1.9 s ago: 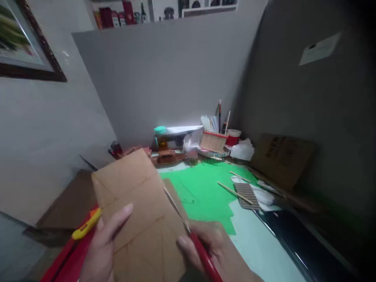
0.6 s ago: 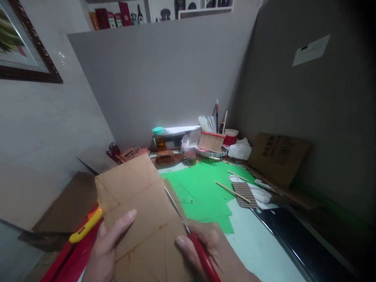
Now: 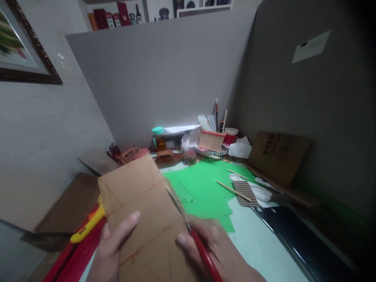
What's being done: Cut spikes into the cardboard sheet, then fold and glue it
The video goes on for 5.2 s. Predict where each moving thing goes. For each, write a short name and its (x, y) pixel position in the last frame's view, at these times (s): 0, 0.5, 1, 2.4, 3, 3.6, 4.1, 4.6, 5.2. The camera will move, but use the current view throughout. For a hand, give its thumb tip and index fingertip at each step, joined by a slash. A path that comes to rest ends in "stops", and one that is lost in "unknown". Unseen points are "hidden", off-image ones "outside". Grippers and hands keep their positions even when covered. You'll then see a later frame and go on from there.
marked brown cardboard sheet: (146, 225) (147, 225) (148, 226) (140, 221) (143, 223) (147, 226) (149, 228) (153, 230) (151, 223)
red-handled scissors: (193, 233) (192, 231) (192, 232) (194, 236) (193, 235) (193, 233) (194, 234) (196, 233) (201, 209)
left hand: (144, 215)/(133, 200) (145, 217)/(135, 205) (147, 218)/(137, 204) (142, 220)/(129, 206) (144, 219)/(128, 208) (148, 220)/(130, 206) (151, 225)/(134, 206) (154, 225)/(140, 207) (147, 219)/(145, 205)
right hand: (175, 235)/(177, 251) (176, 235)/(172, 239) (175, 232)/(173, 238) (175, 249)/(178, 244) (176, 238)/(177, 251) (175, 235)/(178, 250) (177, 231)/(183, 250) (178, 226)/(181, 245) (194, 208)/(186, 210)

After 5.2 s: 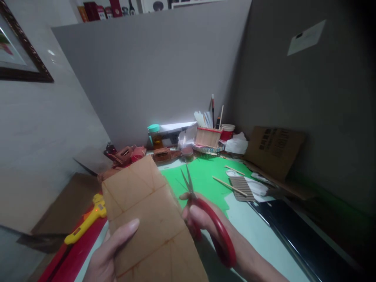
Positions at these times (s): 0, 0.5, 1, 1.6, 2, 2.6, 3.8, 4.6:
marked brown cardboard sheet: (147, 221) (147, 224) (146, 227) (150, 229) (150, 231) (152, 231) (149, 227) (156, 238)
red-handled scissors: (197, 205) (188, 226) (188, 226) (188, 225) (190, 227) (191, 225) (209, 196) (200, 205)
right hand: (189, 205)/(182, 207) (168, 247)/(169, 215) (172, 234)/(178, 240) (171, 231)/(176, 237) (173, 228)/(185, 238) (173, 223)/(190, 237) (195, 190)/(194, 191) (184, 213)/(183, 199)

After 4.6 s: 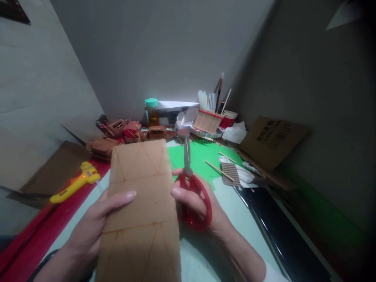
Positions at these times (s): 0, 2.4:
red-handled scissors: (189, 182) (170, 208)
right hand: (173, 187)/(174, 175) (151, 210)/(167, 226)

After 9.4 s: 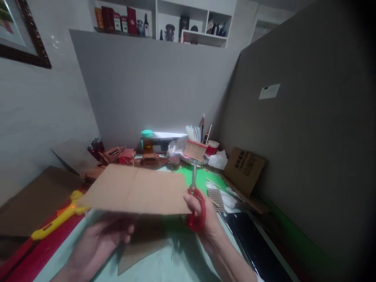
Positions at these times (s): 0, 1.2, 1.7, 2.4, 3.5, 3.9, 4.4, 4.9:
marked brown cardboard sheet: (140, 190) (120, 184) (114, 164) (127, 179) (129, 179) stops
red-handled scissors: (195, 196) (166, 220) (175, 217) (162, 245) stops
left hand: (126, 211)/(133, 206) (126, 213)/(129, 199) (115, 191)/(118, 174) (130, 203)/(131, 185) (135, 202)/(136, 190) (135, 202)/(135, 189) (135, 202)/(135, 190) (134, 203)/(136, 193)
right hand: (186, 192)/(188, 194) (155, 226)/(158, 216) (163, 227)/(167, 220) (147, 266)/(152, 253) (149, 261)/(155, 255) (150, 251)/(153, 255) (153, 250)/(162, 257) (155, 243)/(163, 257)

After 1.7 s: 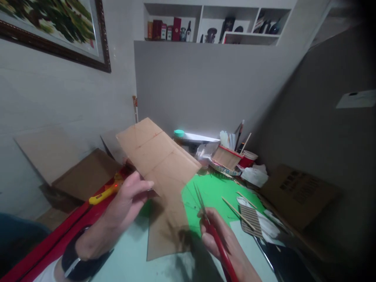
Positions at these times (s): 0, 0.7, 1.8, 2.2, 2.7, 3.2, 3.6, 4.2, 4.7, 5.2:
marked brown cardboard sheet: (157, 156) (165, 173) (166, 172) (168, 173) (168, 175) (167, 173) (171, 176) stops
red-handled scissors: (209, 224) (194, 248) (195, 244) (194, 244) (193, 245) (192, 245) (191, 244) stops
left hand: (156, 181)/(159, 165) (167, 195)/(167, 179) (170, 196)/(171, 184) (170, 196)/(169, 183) (170, 196)/(169, 185) (168, 196)/(169, 188) (173, 201)/(174, 192) (174, 201)/(174, 191) (174, 199)/(174, 192) (172, 198)/(171, 199)
right hand: (198, 230)/(198, 223) (180, 263)/(182, 252) (182, 259)/(186, 256) (182, 250)/(183, 254) (182, 249)/(191, 260) (185, 242)/(192, 261) (181, 249)/(187, 258) (187, 248)/(183, 258) (186, 245)/(187, 257) (184, 248)/(187, 259)

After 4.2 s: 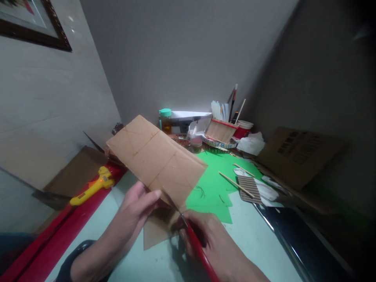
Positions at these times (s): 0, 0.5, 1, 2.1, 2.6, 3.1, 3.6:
red-handled scissors: (188, 227) (187, 227) (187, 225) (187, 228) (190, 227) (191, 232) (192, 241)
left hand: (164, 187)/(164, 176) (163, 185)/(164, 177) (161, 185)/(160, 186) (165, 189)/(167, 186) (164, 187)/(167, 189) (166, 192)/(172, 186) (167, 197)/(171, 192)
right hand: (185, 231)/(182, 242) (183, 229)/(186, 241) (182, 232)/(186, 241) (177, 226)/(184, 239) (177, 231)/(188, 235) (172, 257)/(182, 230) (169, 253)/(181, 245)

